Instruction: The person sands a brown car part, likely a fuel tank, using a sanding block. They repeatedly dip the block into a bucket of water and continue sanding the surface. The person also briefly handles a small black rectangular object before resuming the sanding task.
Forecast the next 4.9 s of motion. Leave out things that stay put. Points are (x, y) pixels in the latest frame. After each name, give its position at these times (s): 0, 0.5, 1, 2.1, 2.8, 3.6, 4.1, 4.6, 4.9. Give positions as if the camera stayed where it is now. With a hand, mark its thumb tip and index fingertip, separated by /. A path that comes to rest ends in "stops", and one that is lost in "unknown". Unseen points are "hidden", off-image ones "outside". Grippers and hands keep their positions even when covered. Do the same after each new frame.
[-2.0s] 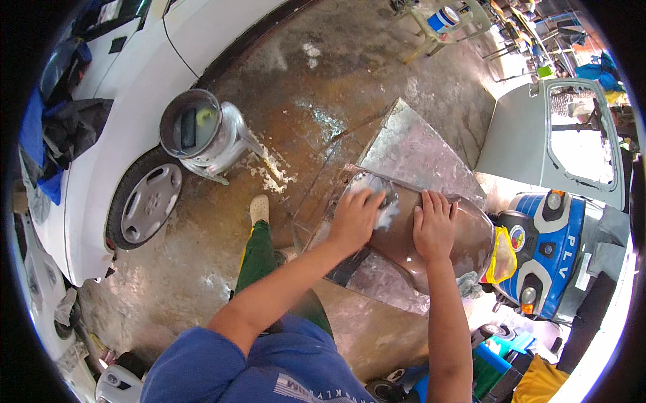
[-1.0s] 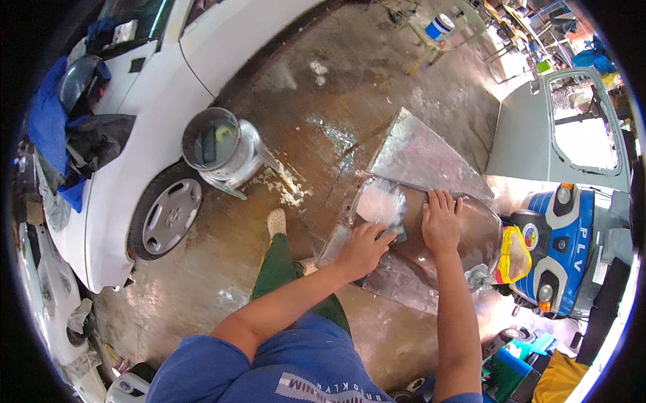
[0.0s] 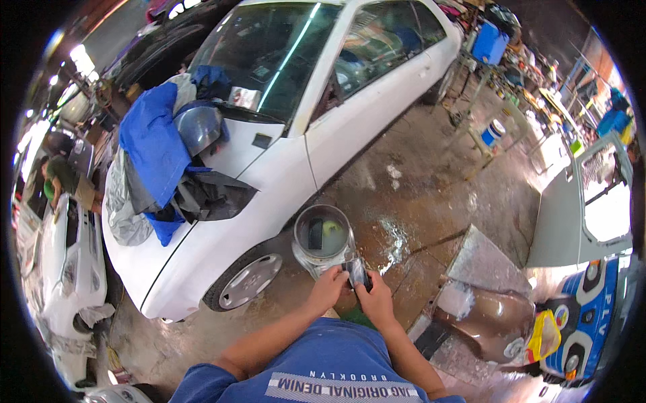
sanding block wrapped in sandpaper: (356, 273) (322, 223) (320, 173) (342, 216) (348, 232) (335, 241) (447, 305) (433, 314) (437, 309)
left hand: (347, 273)/(350, 275) (304, 229)/(305, 225) (315, 179)/(315, 176) (353, 213)/(345, 214) (347, 228)/(351, 234) (477, 296)/(470, 323) (469, 291)/(460, 324) stops
right hand: (356, 284)/(365, 272) (344, 233)/(343, 225) (334, 175)/(325, 164) (357, 202)/(340, 210) (353, 217)/(346, 229) (340, 237)/(333, 243) (452, 300)/(442, 306) (441, 305)/(434, 311) (445, 301)/(436, 306)

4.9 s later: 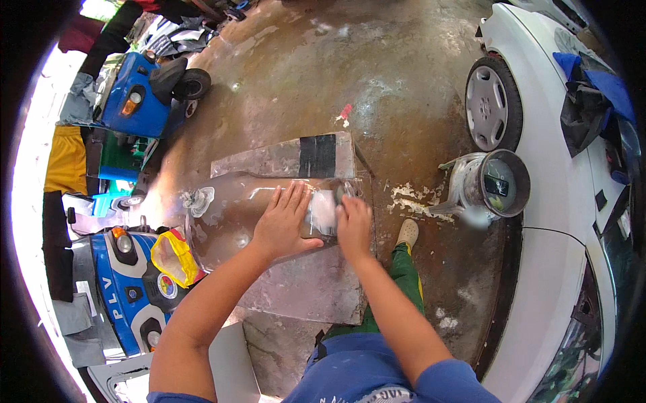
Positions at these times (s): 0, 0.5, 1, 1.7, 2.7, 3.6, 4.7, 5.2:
sanding block wrapped in sandpaper: (342, 196) (341, 203) (345, 197) (340, 195) (336, 192) (327, 208) (339, 191) (323, 211)
right hand: (340, 211)/(344, 200) (341, 214)/(345, 201) (339, 210)/(344, 198) (338, 211)/(342, 199) (332, 207)/(337, 194) (327, 216)/(332, 202) (334, 208)/(340, 196) (327, 217)/(332, 203)

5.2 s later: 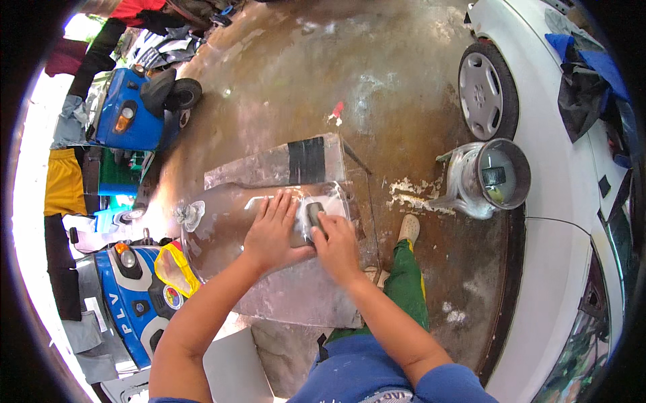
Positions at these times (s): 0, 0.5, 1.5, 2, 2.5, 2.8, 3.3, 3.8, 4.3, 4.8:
sanding block wrapped in sandpaper: (316, 216) (336, 192) (325, 185) (320, 190) (321, 190) (323, 174) (386, 267) (445, 252) (462, 250) (465, 218)
black rectangular sandpaper sheet: (306, 161) (306, 161) (306, 161) (306, 161) (306, 161) (306, 161) (306, 161) (306, 161) (307, 167) (339, 111)
left hand: (311, 249)/(294, 197) (311, 249)/(295, 196) (312, 250)/(293, 195) (314, 251)/(294, 196) (311, 251)/(293, 196) (314, 249)/(296, 195) (346, 236)/(323, 189) (358, 262)/(352, 248) (301, 147)/(302, 139) (323, 125)/(321, 119)
right hand: (321, 222)/(325, 207) (331, 206)/(336, 192) (323, 197)/(328, 184) (322, 205)/(326, 190) (323, 205)/(328, 191) (323, 194)/(326, 179) (386, 277)/(392, 261) (443, 263)/(449, 249) (462, 259)/(464, 246) (465, 225)/(465, 215)

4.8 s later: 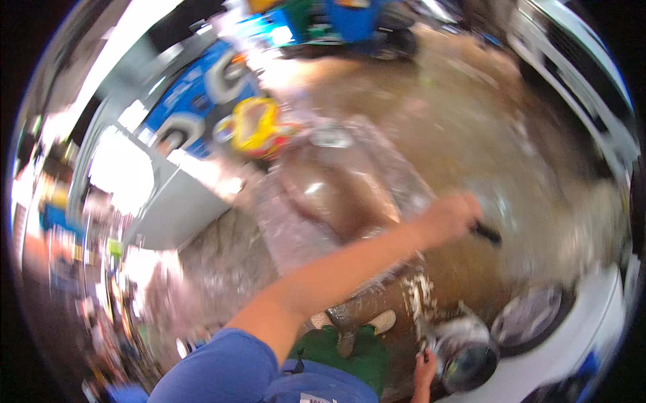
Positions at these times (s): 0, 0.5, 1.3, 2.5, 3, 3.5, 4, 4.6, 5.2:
black rectangular sandpaper sheet: (486, 233) (270, 335) (179, 304) (143, 304) (170, 332) (166, 349) (152, 374) (135, 341) hidden
left hand: (470, 224)/(473, 219) (263, 333)/(262, 328) (178, 310)/(180, 310) (143, 309)/(147, 313) (170, 339)/(173, 345) (166, 354)/(169, 358) (150, 376)/(154, 381) (134, 345)/(137, 347) (128, 326)/(129, 327)
right hand: (418, 355)/(426, 350) (359, 280)/(366, 270) (239, 277)/(245, 266) (170, 257)/(173, 252) (145, 271)/(149, 269) (145, 292)/(147, 286) (148, 306)/(151, 301) (138, 327)/(142, 326) (138, 350)/(142, 352)

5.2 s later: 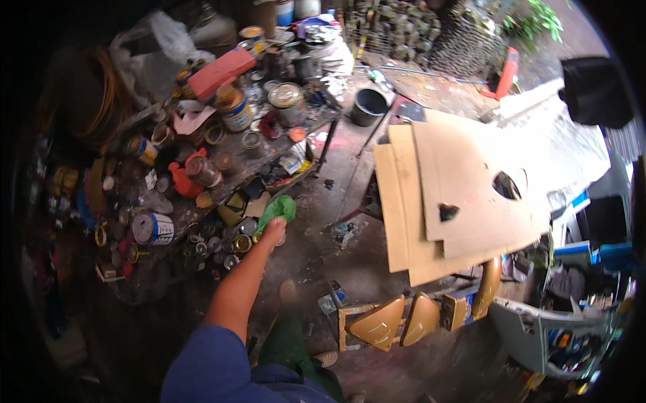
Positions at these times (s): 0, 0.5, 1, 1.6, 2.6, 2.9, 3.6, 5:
left hand: (288, 225)/(287, 228) (266, 332)/(268, 329) (346, 352)/(348, 347) (431, 352)/(431, 349) (500, 369)/(498, 366) (511, 374)/(507, 375) outside outside

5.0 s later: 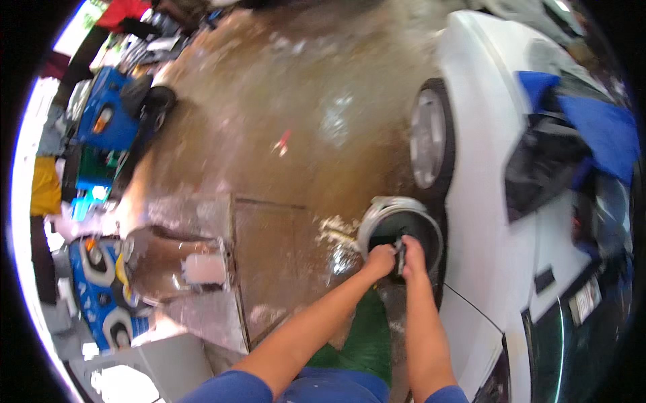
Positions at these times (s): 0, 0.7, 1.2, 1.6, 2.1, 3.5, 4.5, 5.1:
sanding block wrapped in sandpaper: (400, 254) (401, 231) (215, 247) (220, 245) (217, 255) (213, 264) (210, 250) (213, 246)
left hand: (385, 255)/(387, 255) (401, 259)/(397, 257) (199, 286)/(186, 247) stops
right hand: (399, 238)/(395, 238) (402, 228)/(407, 225) (210, 255)/(217, 243) (216, 257)/(223, 245) (214, 266)/(220, 254) (210, 268)/(217, 257) (207, 262)/(214, 250) (208, 256)/(213, 245)

